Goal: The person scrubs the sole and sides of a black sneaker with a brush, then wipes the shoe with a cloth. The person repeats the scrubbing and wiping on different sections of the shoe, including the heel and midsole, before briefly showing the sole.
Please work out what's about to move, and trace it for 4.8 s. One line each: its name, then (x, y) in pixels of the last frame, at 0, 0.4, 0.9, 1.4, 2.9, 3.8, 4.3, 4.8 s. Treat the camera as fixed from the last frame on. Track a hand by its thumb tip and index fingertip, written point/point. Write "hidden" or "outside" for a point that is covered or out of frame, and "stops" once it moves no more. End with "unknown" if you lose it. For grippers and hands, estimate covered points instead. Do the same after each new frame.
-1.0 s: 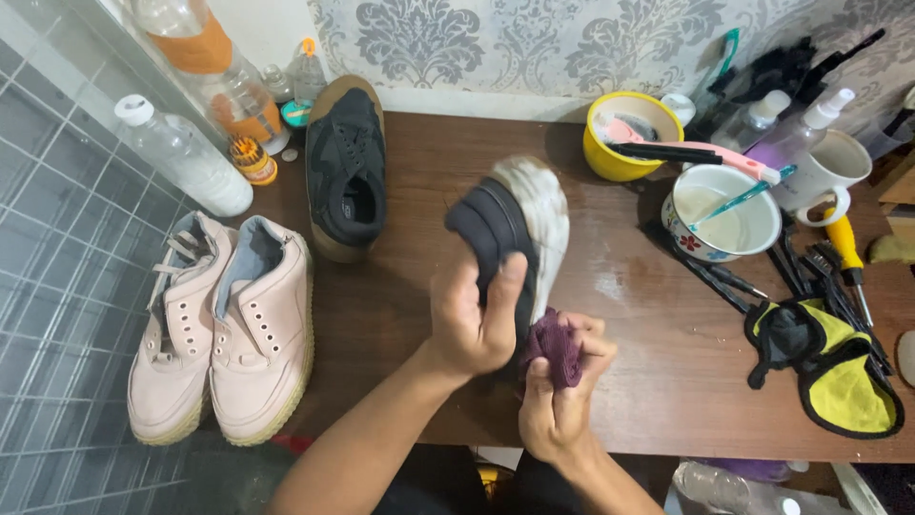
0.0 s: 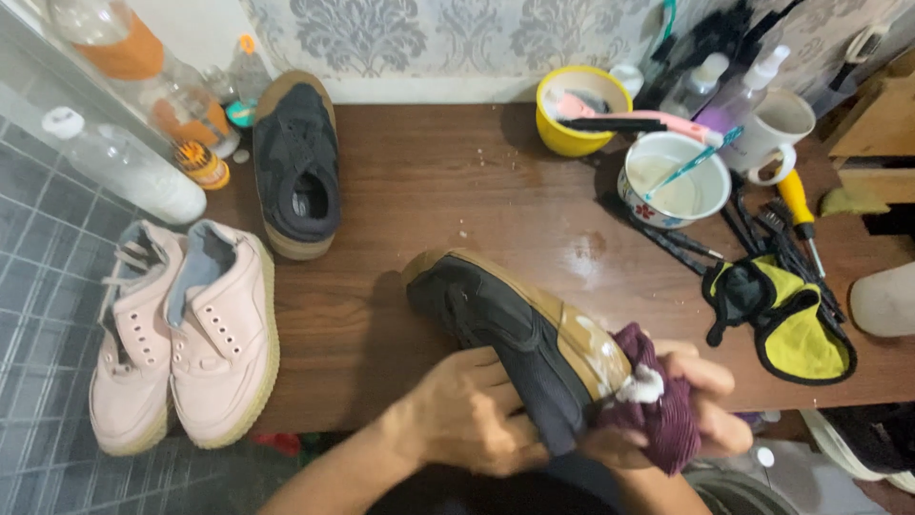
black sneaker with gum sole: (518, 343) (500, 386) (485, 375) (480, 344) (434, 279) (446, 304) (437, 329) (464, 326)
maroon cloth: (650, 398) (626, 445) (593, 336) (558, 334) (529, 336) (552, 294) (635, 296) (635, 296)
left hand: (566, 445)/(548, 417) (566, 484)/(579, 454) (523, 489)/(503, 477) (493, 413)/(459, 419) (419, 239)/(451, 216) (398, 347)/(430, 272) (329, 331)/(337, 321) (319, 301)/(315, 339)
right hand: (639, 428)/(690, 416) (617, 462)/(672, 457) (618, 314)/(627, 301) (569, 364)/(571, 302) (522, 327)/(533, 305) (553, 276)/(569, 251) (604, 299)/(609, 265) (573, 352)/(588, 300)

